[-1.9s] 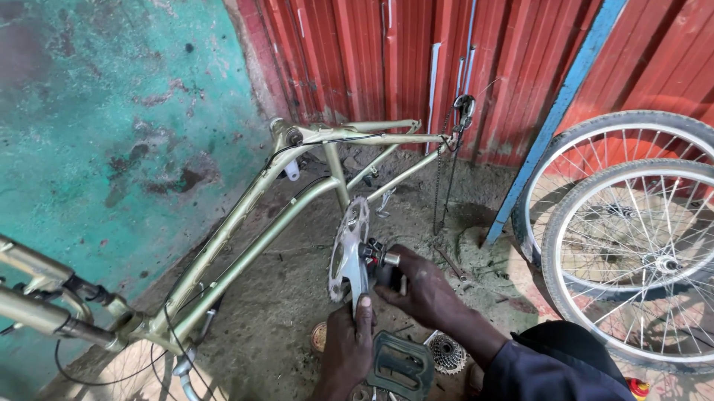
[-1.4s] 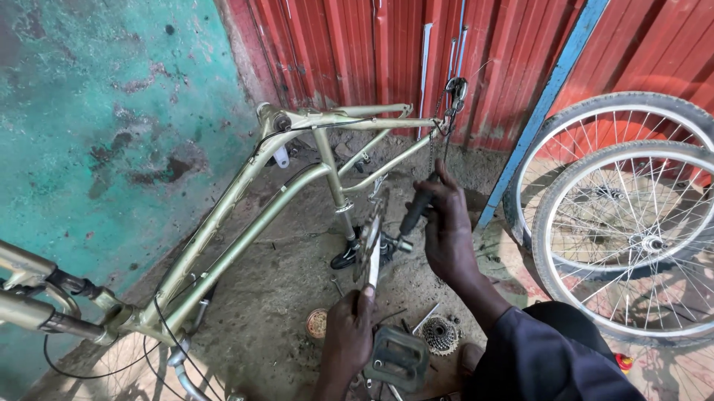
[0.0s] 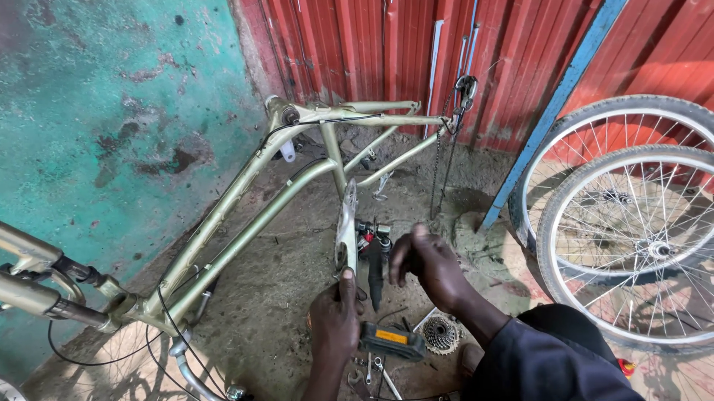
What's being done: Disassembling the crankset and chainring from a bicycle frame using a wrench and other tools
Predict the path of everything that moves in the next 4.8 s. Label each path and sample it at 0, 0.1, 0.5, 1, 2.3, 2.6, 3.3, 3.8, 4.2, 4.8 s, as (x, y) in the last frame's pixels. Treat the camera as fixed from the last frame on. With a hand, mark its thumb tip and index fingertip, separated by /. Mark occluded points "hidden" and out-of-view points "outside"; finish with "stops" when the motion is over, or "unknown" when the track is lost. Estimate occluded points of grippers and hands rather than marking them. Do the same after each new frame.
silver crankset with chainring and black pedal: (348, 247) (353, 247) (373, 251) (359, 247) (359, 250) (366, 252) (365, 248) (354, 251) (360, 251) (354, 250)
crank puller with black wrapped handle: (376, 267) (375, 256) (415, 209) (382, 247) (384, 254) (414, 211) (409, 210) (382, 230) (383, 245) (387, 228)
left hand: (348, 275)/(364, 306) (349, 274)/(366, 308) (365, 282)/(371, 308) (355, 278)/(363, 303) (351, 281)/(358, 307) (357, 282)/(363, 309) (356, 279)/(360, 307) (348, 278)/(354, 301) stops
right hand: (424, 228)/(390, 270) (404, 234)/(386, 283) (456, 204)/(396, 204) (418, 231)/(375, 270) (376, 267)/(385, 253) (429, 216)/(428, 202) (455, 205)/(401, 211) (390, 245)/(368, 252) (428, 223)/(372, 251) (423, 227)/(391, 260)

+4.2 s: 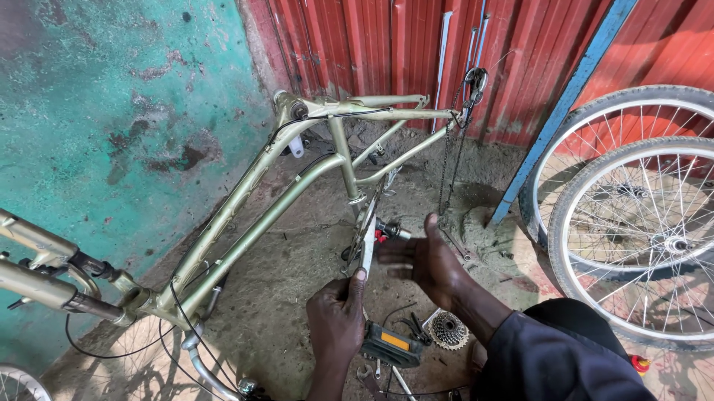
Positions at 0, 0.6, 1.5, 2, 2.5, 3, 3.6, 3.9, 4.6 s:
silver crankset with chainring and black pedal: (367, 243) (361, 242) (364, 242) (362, 241) (371, 239) (336, 280) (323, 296) stops
crank puller with black wrapped handle: (390, 236) (394, 219) (389, 243) (378, 264) (403, 264) (363, 280) (352, 296) stops
left hand: (360, 274)/(366, 294) (355, 273)/(364, 296) (356, 274)/(367, 290) (362, 274)/(369, 280) (351, 278)/(359, 268) (311, 280)/(343, 272) (291, 284)/(327, 277) (290, 279)/(309, 274) (295, 276)/(314, 275)
right hand: (436, 213)/(379, 243) (431, 218)/(398, 251) (409, 233)/(383, 224) (381, 248)/(383, 235) (402, 253)/(399, 263) (365, 283)/(351, 267) (352, 303)/(345, 286) (351, 310)/(341, 284) (357, 307)/(342, 283)

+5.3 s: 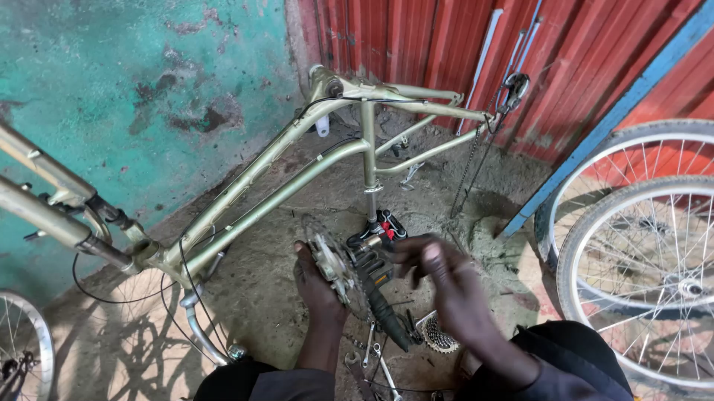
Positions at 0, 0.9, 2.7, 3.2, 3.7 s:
silver crankset with chainring and black pedal: (337, 273) (334, 269) (289, 290) (286, 272) (294, 264)
crank puller with black wrapped handle: (383, 306) (371, 297) (337, 309) (328, 285) (349, 276)
left hand: (298, 248)/(313, 242) (320, 247)/(337, 248) (265, 279)/(286, 270) (260, 270)/(282, 254) (256, 269)/(275, 250)
right hand: (431, 248)/(398, 254) (381, 286)/(382, 252) unknown

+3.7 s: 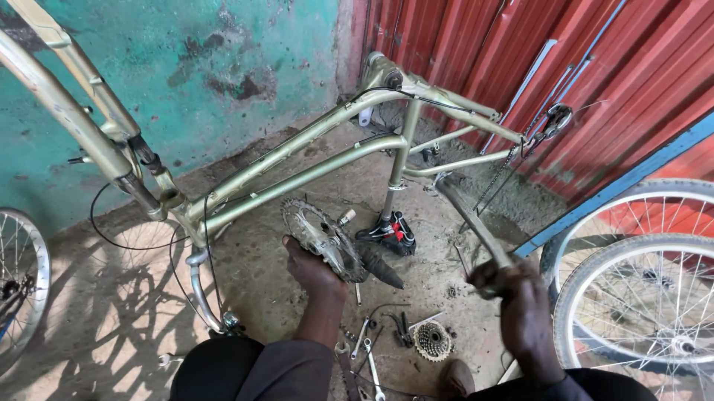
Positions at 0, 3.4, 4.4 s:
silver crankset with chainring and black pedal: (324, 242) (343, 271) (352, 265)
crank puller with black wrapped handle: (375, 264) (387, 280) hidden
long flat steel wrench: (477, 228) (510, 201) (497, 216)
left hand: (287, 239)/(307, 225) (357, 286)/(357, 299) (332, 252)/(351, 255)
right hand: (504, 273)/(480, 285) (486, 226)/(460, 263) (478, 224)/(471, 248)

